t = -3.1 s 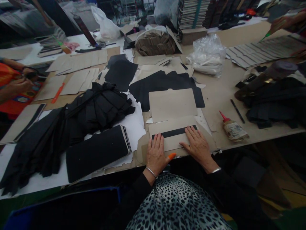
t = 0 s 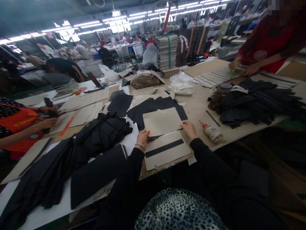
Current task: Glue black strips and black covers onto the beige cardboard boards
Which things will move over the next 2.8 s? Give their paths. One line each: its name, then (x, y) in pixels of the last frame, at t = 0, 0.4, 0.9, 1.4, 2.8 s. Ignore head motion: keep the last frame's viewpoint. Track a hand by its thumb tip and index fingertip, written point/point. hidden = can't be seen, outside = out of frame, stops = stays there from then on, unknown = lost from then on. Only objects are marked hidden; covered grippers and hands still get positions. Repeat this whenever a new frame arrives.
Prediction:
beige cardboard board: (163, 121) (163, 121) (164, 133) (167, 151) (165, 152)
left hand: (148, 129)/(149, 130) (149, 129)/(149, 130) (148, 144)/(146, 141) (151, 167)/(149, 163) (145, 168)/(145, 162)
right hand: (181, 125)/(181, 124) (180, 122)/(181, 122) (184, 130)/(185, 130) (190, 154)/(191, 152) (189, 151)/(192, 149)

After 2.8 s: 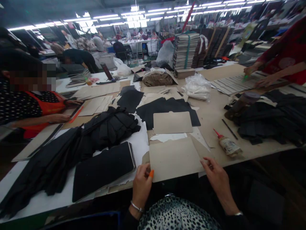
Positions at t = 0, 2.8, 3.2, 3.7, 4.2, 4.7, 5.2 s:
black strip: hidden (74, 162) (183, 182) (184, 173) (180, 167) (176, 163) (175, 159)
left hand: (152, 172)/(152, 165) (64, 184)/(69, 179) (150, 196)/(158, 189) (160, 179)/(155, 165) (158, 171)/(156, 170) (157, 166)/(156, 166) (155, 161)/(154, 162)
right hand: (202, 162)/(204, 160) (169, 177)/(169, 166) (202, 170)/(196, 167) (202, 170)/(202, 168) (199, 165)/(203, 163) (198, 158)/(198, 154) (197, 154)/(196, 150)

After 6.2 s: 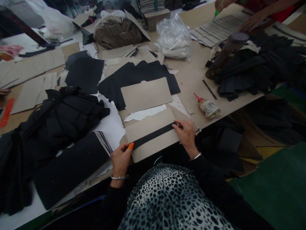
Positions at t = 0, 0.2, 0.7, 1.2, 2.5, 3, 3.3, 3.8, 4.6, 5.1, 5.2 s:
left hand: (132, 145)/(131, 145) (132, 145)/(131, 145) (132, 145)/(133, 146) (132, 146)/(132, 146) (132, 145)/(131, 145) (132, 145)/(132, 145) (132, 146)/(132, 146) (132, 146)/(134, 145) (152, 156)/(142, 142) stops
right hand: (173, 124)/(174, 121) (174, 125)/(174, 122) (173, 126)/(174, 123) (173, 125)/(174, 123) (173, 124)/(173, 122) (173, 125)/(174, 122) (173, 126)/(174, 123) (172, 128)/(170, 126) (170, 131)/(169, 127) (164, 142)/(166, 128) (162, 144)/(164, 128)

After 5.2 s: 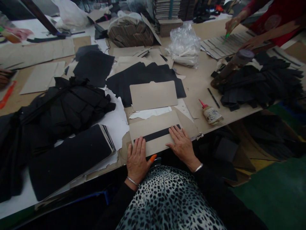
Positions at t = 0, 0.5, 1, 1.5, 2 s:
left hand: (154, 154)/(145, 139) (153, 156)/(145, 140) (150, 157)/(139, 139) (155, 156)/(150, 138) (147, 151)/(140, 138)
right hand: (166, 144)/(169, 129) (167, 143)/(169, 129) (170, 142)/(170, 129) (162, 146)/(164, 130) (183, 130)/(184, 123)

